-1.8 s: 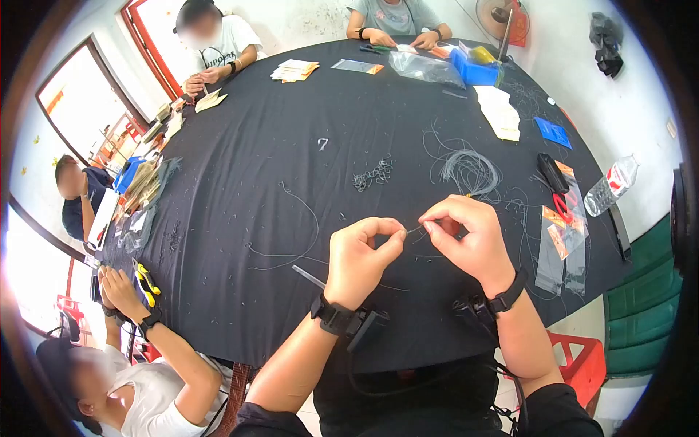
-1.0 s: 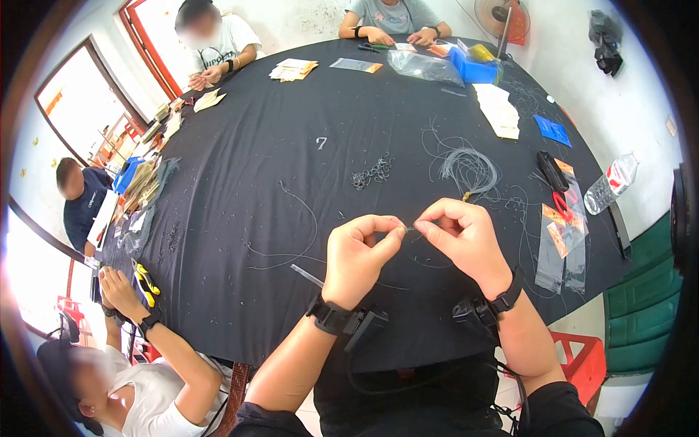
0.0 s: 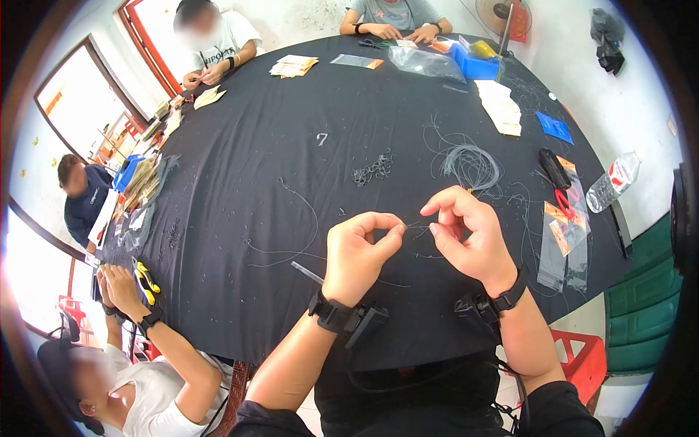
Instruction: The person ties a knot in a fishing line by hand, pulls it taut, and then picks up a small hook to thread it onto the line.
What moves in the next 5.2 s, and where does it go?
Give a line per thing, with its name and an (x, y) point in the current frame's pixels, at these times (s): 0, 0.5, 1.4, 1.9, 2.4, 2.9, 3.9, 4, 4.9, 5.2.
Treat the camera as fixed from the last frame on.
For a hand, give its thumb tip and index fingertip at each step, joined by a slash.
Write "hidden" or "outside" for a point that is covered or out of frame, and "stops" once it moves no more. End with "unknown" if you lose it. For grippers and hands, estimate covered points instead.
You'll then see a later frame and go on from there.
thin grey fishing line with small hook: (416, 225) (419, 231) (427, 232) (407, 217) (410, 233) (420, 235) stops
left hand: (399, 229)/(397, 226) (406, 235)/(402, 232) (412, 248)/(413, 243) (389, 222)/(389, 217) (399, 236)/(401, 230) (405, 244)/(407, 241) (406, 246)/(404, 243) stops
right hand: (436, 228)/(430, 213) (437, 232)/(431, 212) (441, 224)/(435, 208) (418, 233)/(415, 226) (423, 239)/(422, 230) (428, 229)/(427, 224) (423, 231)/(425, 231) (421, 233)/(423, 232) stops

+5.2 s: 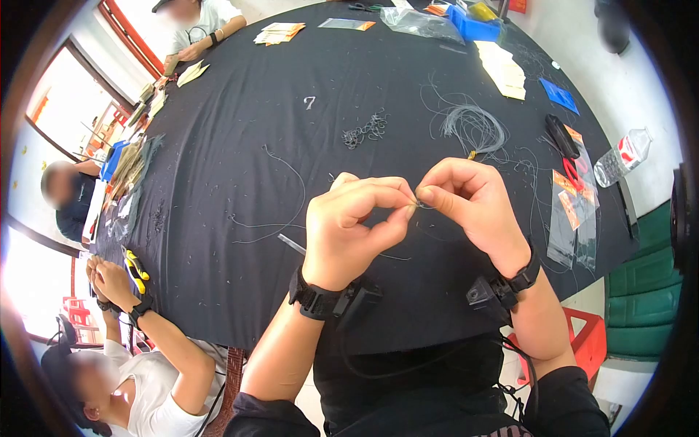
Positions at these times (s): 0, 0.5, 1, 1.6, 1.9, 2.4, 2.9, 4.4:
thin grey fishing line with small hook: (419, 204) (411, 196) (406, 203) (418, 205) (413, 200) (412, 199) (400, 198) (401, 193)
left hand: (403, 208)/(399, 208) (396, 203)/(393, 197) (390, 200)/(393, 197) (399, 211)/(401, 207) (391, 203)/(394, 200) (387, 198)/(392, 197) (385, 194)/(387, 189) (387, 187)/(387, 184)
right hand: (421, 192)/(420, 192) (410, 204)/(413, 203) (419, 209)/(423, 204) (424, 196)/(429, 189) (419, 196)/(421, 197) (422, 190)/(418, 191) (409, 210)/(415, 204) (412, 206)/(413, 199)

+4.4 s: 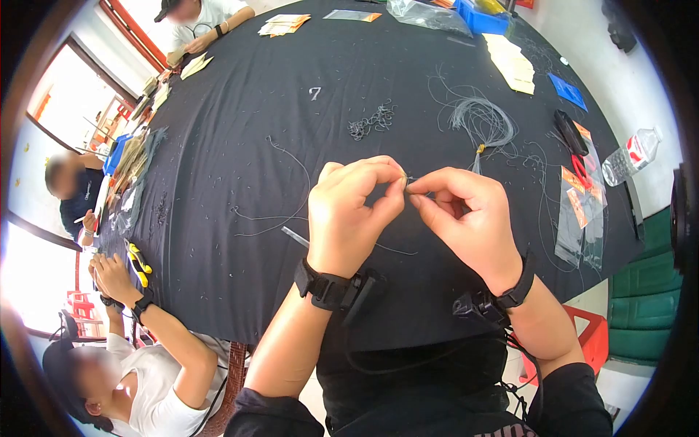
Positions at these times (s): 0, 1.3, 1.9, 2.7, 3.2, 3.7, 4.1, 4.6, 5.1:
thin grey fishing line with small hook: (408, 186) (409, 191) (426, 195) (412, 177) (378, 213) (413, 180) (429, 190) (424, 177) (405, 190)
left hand: (394, 180)/(394, 176) (396, 184)/(395, 174) (413, 203)/(412, 195) (395, 172)/(399, 167) (357, 157)/(367, 154) (394, 173)/(403, 172) (414, 185)/(421, 183) (401, 177)/(407, 176) (392, 170)/(399, 168)
right hand: (420, 200)/(421, 193) (420, 204)/(422, 194) (432, 184)/(437, 179) (415, 195)/(424, 192) (379, 247)/(380, 239) (431, 183)/(436, 169) (432, 186)/(441, 181) (430, 189)/(445, 184) (401, 211)/(408, 199)

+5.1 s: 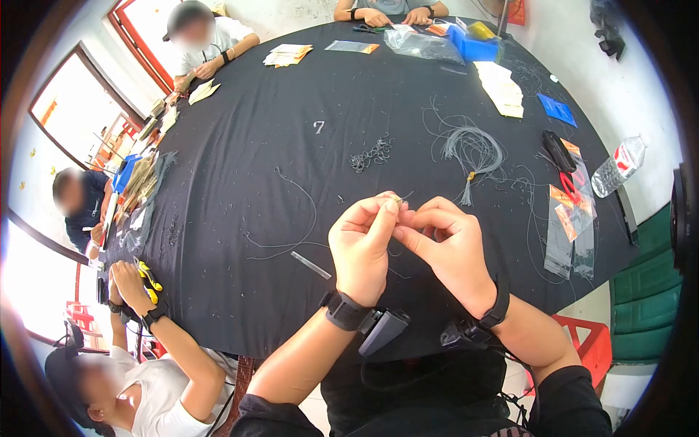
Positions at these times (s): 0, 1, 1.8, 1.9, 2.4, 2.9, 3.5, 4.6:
thin grey fishing line with small hook: (400, 219) (388, 228) (417, 208) (418, 211) (425, 217) (426, 214) (464, 188) (431, 209)
left hand: (388, 202)/(394, 199) (379, 199)/(386, 197) (401, 209)/(406, 207) (406, 210)/(411, 208) (416, 216)/(420, 216) (413, 213)/(416, 216) (406, 212)/(410, 215) (399, 217)/(398, 217)
right hand: (396, 236)/(403, 226) (393, 252)/(397, 249) (418, 219)/(424, 203) (420, 217)/(426, 207) (426, 212)/(436, 214) (434, 203)/(440, 208) (551, 138)/(543, 138) (565, 153)/(566, 134)

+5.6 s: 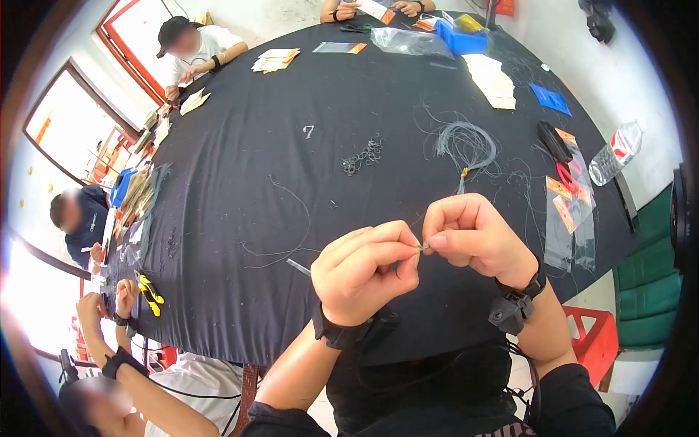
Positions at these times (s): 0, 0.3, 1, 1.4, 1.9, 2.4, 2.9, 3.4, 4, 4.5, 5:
thin grey fishing line with small hook: (424, 247) (428, 254) (424, 240) (422, 247) (422, 248) (420, 246) (424, 254) (422, 257) (426, 261) (422, 242) (418, 239)
left hand: (405, 246)/(405, 247) (409, 256)/(412, 257) (420, 247)/(411, 232) (415, 247)/(404, 240) (414, 246)/(411, 246) (414, 249)/(410, 243) (419, 247)/(413, 249) (419, 240)/(410, 252) (417, 259)/(418, 253) (411, 240)/(403, 239) (410, 233)/(408, 233)
right hand: (434, 238)/(430, 246) (435, 250)/(432, 250) (435, 244)/(433, 237) (430, 245)/(429, 244) (426, 235)/(424, 251) (429, 237)/(426, 248) (431, 245)/(432, 252) (432, 242)/(426, 257) (433, 253)/(431, 255) (437, 236)/(426, 238) (430, 233)/(419, 238)

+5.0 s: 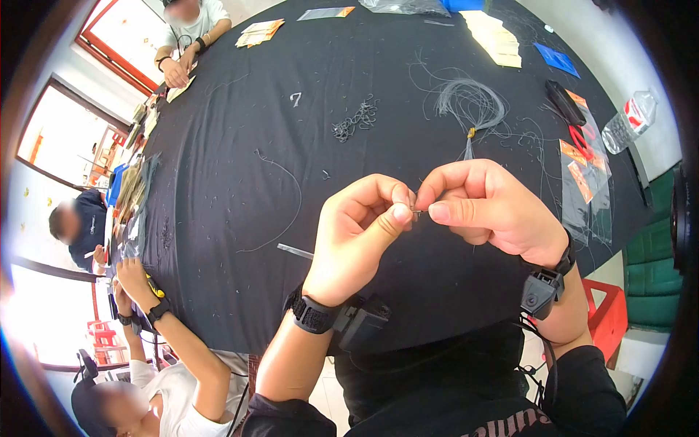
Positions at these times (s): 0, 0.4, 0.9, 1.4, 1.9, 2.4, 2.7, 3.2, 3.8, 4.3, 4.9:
thin grey fishing line with small hook: (421, 212) (420, 212) (422, 206) (423, 197) (345, 155) (290, 209) (281, 212) (284, 208) (267, 220) stops
single grey fishing line strand: hidden hidden hidden hidden hidden hidden hidden hidden (482, 119) (498, 107) (524, 73)
left hand: (410, 205)/(408, 206) (414, 210)/(412, 210) (410, 201)/(408, 205) (405, 193)/(406, 200) (215, 181)/(223, 179) (203, 226)/(204, 238) (178, 239)/(179, 241) (193, 233)/(193, 240) (430, 209)/(422, 179) (483, 168)/(474, 131) (482, 169)/(471, 130)
right hand: (435, 206)/(422, 211) (429, 203)/(423, 219) (429, 195)/(423, 205) (437, 183)/(431, 188) (472, 134)/(454, 125) (514, 109)/(504, 100) (511, 138)/(510, 134) (512, 127)/(510, 124) (493, 122)/(495, 121) (509, 119)/(511, 119) (554, 39)/(546, 42)

